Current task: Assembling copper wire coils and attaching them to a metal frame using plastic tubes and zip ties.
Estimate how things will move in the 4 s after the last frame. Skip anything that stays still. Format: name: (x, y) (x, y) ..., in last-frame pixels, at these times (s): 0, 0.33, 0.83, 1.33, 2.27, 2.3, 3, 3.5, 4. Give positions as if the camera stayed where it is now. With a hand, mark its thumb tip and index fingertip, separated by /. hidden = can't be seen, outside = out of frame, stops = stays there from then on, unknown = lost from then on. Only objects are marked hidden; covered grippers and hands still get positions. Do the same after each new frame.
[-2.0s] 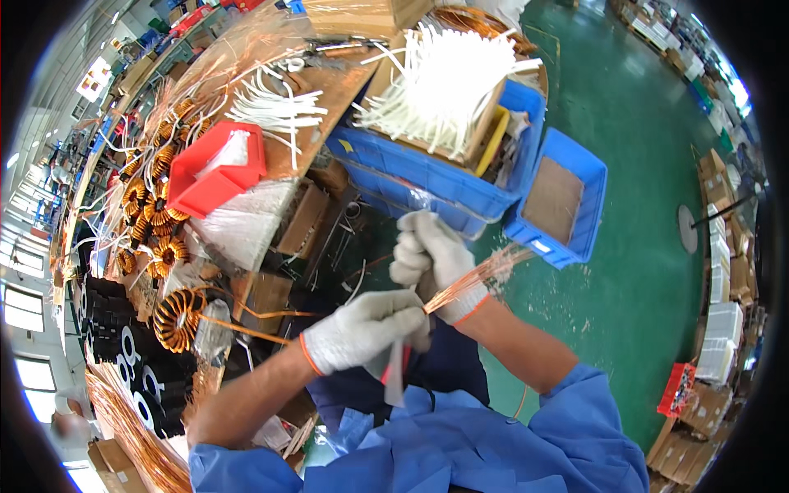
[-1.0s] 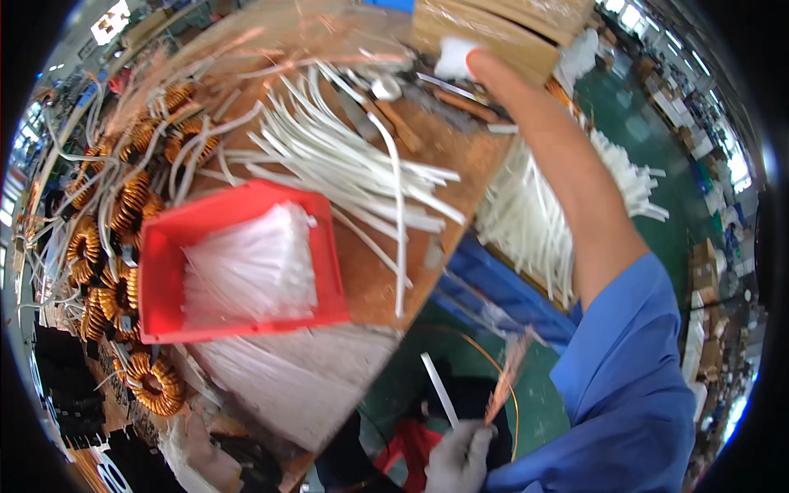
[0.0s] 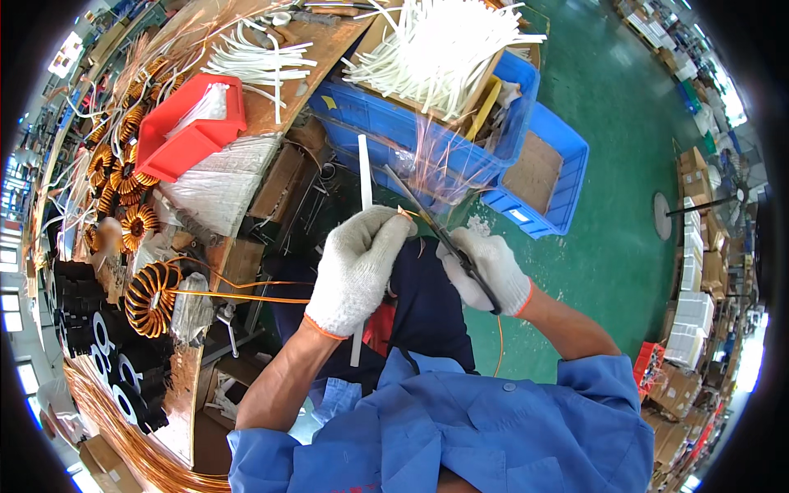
white plastic sleeve tube: (366, 234) (363, 219) (380, 234) (524, 289) (486, 343) (482, 346) (466, 353) (462, 349) (462, 344)
black-handled scissors: (446, 240) (378, 67) (338, 7) hidden hidden hidden hidden hidden hidden
left hand: (401, 219)/(410, 230) (392, 212)/(404, 229) (405, 248)/(418, 262) (431, 325)/(431, 344) (428, 353)/(434, 349) (431, 354)/(435, 350) (424, 356)/(431, 352) (431, 353)/(435, 346) (434, 348)/(436, 342)
right hand: (449, 261)/(444, 245) (372, 89)/(395, 71) (365, 149)/(349, 172) (452, 341)/(445, 310) (480, 350)/(478, 340) (479, 352)/(475, 338) (461, 368)/(463, 343) (459, 363)/(457, 341) (455, 358)/(458, 333)

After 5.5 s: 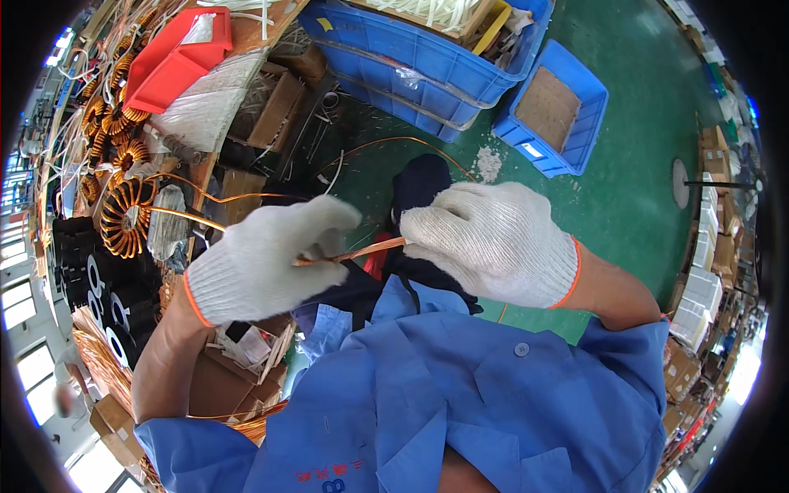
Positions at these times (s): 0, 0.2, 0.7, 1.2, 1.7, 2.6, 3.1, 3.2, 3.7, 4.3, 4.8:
copper-wound toroidal coil with long leads: (129, 217) (129, 217) (129, 217) (129, 217) (134, 218) (141, 219) (140, 214) (139, 212) (80, 199) (265, 290) (302, 305)
white plastic sleeve tube: (412, 240) (411, 236) (396, 235) (353, 247) (310, 259) (262, 84) (216, 107) (216, 107) (199, 69) (326, 196) (250, 273)
metal vise handle: (209, 253) (209, 253) (209, 253) (209, 253) (209, 253) (209, 253) (220, 237) (221, 232) (189, 215) (189, 215) hidden
left hand: (337, 278)/(351, 225) (324, 273)/(335, 248) (347, 247)/(359, 227) (273, 225)/(281, 216) (155, 202)/(151, 181) (161, 173)/(138, 177) (158, 182)/(145, 180) (155, 182)/(144, 178) (110, 198)/(92, 202) (278, 293)/(260, 292) (302, 294)/(291, 281)
right hand: (427, 250)/(426, 232) (416, 254)/(414, 230) (390, 252)/(407, 232) (318, 237)/(335, 228) (220, 233)/(231, 253) (170, 148)/(159, 142) (229, 245)/(236, 242) (235, 231)/(243, 224) (140, 189)/(135, 167) (314, 299)/(323, 303) (316, 303)/(299, 273)

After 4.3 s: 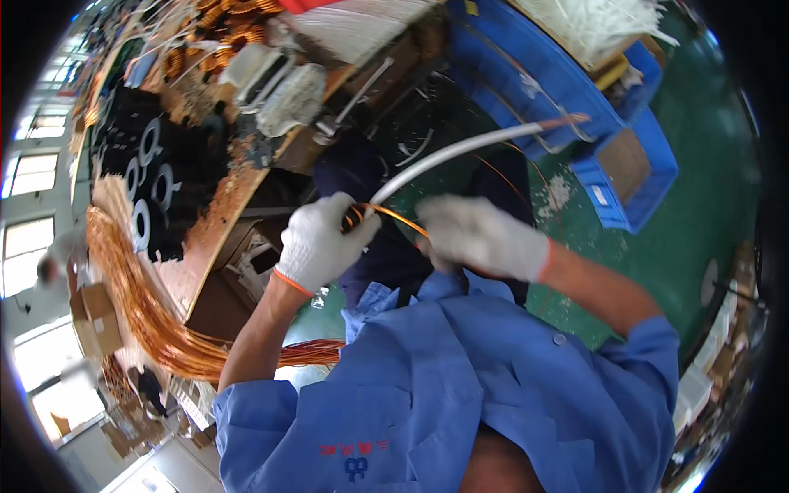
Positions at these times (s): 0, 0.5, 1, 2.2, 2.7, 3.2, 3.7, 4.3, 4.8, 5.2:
copper-wound toroidal coil with long leads: (354, 218) (379, 249) (271, 167) (276, 84) (281, 75) (250, 74) (244, 86) stops
white plastic sleeve tube: (450, 150) (329, 202) hidden (258, 186) (268, 188) (276, 148) (293, 130) (314, 126) (321, 119) (313, 120)
metal vise handle: (359, 95) hidden hidden (332, 103) (254, 134) hidden hidden (323, 150) stops
left hand: (371, 224)/(349, 218) (386, 238)/(375, 222) (261, 198)/(238, 174) (254, 92)/(253, 76) (261, 86)/(255, 65) (251, 97)/(243, 87) (384, 170)/(374, 117) (273, 200)/(265, 178) (329, 185)/(330, 174) (338, 180)/(331, 177)
right hand: (428, 236)/(428, 245) (400, 250)/(395, 214) (316, 170)/(262, 134) (351, 103)/(317, 69) (268, 129)/(270, 152) (293, 158)/(292, 174) (366, 117)/(356, 109) (338, 181)/(329, 185) (450, 176)/(439, 174) (443, 145)/(433, 144)

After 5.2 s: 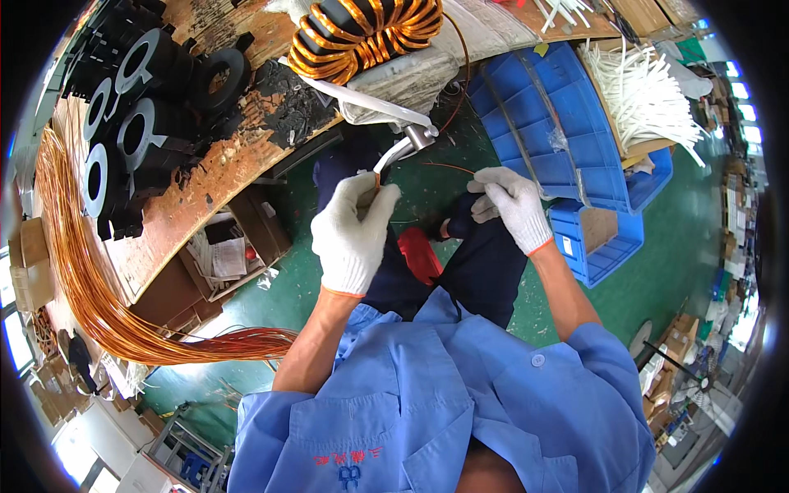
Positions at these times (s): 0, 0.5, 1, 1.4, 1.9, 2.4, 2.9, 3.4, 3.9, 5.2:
metal hook tool with orange tip: hidden hidden hidden hidden (536, 217) (420, 72) (503, 257) hidden hidden (482, 173)
left hand: (384, 189)/(372, 180) (376, 182)/(370, 190) (413, 275)/(407, 279) (216, 145)/(263, 120) outside outside unknown
right hand: (492, 185)/(479, 178) (487, 193)/(475, 185) (497, 117)/(483, 106) (416, 61)/(415, 28) (505, 270)/(504, 257) (437, 138)/(454, 106) (517, 316)/(520, 286) (523, 397)/(526, 397) (552, 390)/(552, 389) (505, 267)/(508, 230)

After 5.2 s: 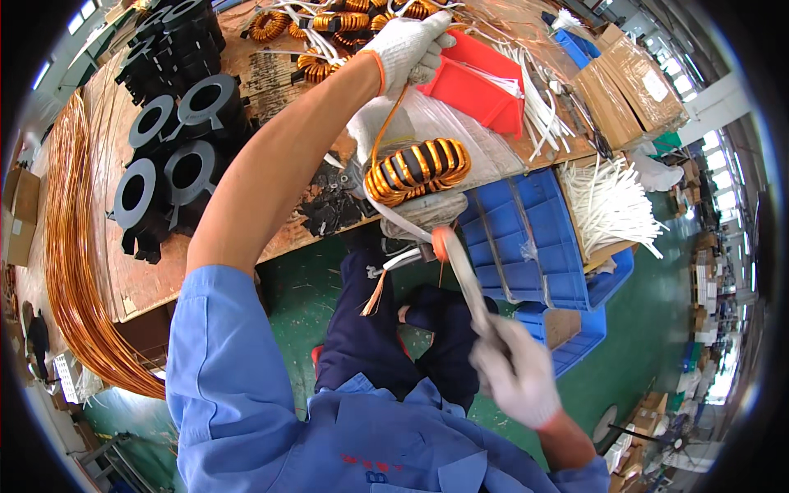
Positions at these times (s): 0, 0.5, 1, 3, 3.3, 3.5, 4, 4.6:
metal hook tool with orange tip: (469, 286) (470, 320) hidden (477, 399) (458, 480) (482, 463) (553, 400) (442, 210)
left hand: (450, 17)/(448, 45) (506, 38)/(497, 26) (446, 10)/(412, 14) (541, 112)/(511, 88) (514, 95)/(496, 95) (374, 40)/(314, 14) (460, 122)/(427, 130) (485, 67)/(460, 85)
right hand: (480, 355)/(483, 329) (485, 364)/(484, 360) outside (484, 425)/(487, 423) (455, 489)/(457, 489) outside (540, 413)/(534, 414) (449, 245)/(452, 258)

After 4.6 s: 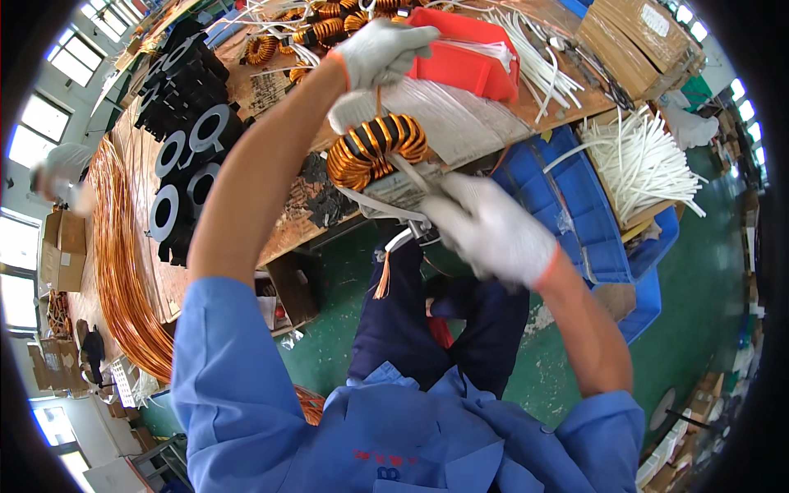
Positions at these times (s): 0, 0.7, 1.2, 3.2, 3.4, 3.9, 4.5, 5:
metal hook tool with orange tip: (417, 179) (577, 331) (611, 374) (610, 364) (543, 310) (450, 287) (546, 319) (597, 336)
left hand: (436, 33)/(419, 57) (367, 37)/(325, 54) (372, 51)/(364, 85) (386, 28)/(385, 60) (355, 9)/(364, 38) (424, 73)/(405, 78) (358, 17)/(280, 16) (378, 3)/(386, 32)
right hand: (427, 212)/(439, 227) outside (597, 387)/(591, 384) (590, 390)/(584, 388) (533, 350)/(524, 342) (466, 323)/(459, 330) (510, 476)/(506, 472) (576, 354)/(571, 349)

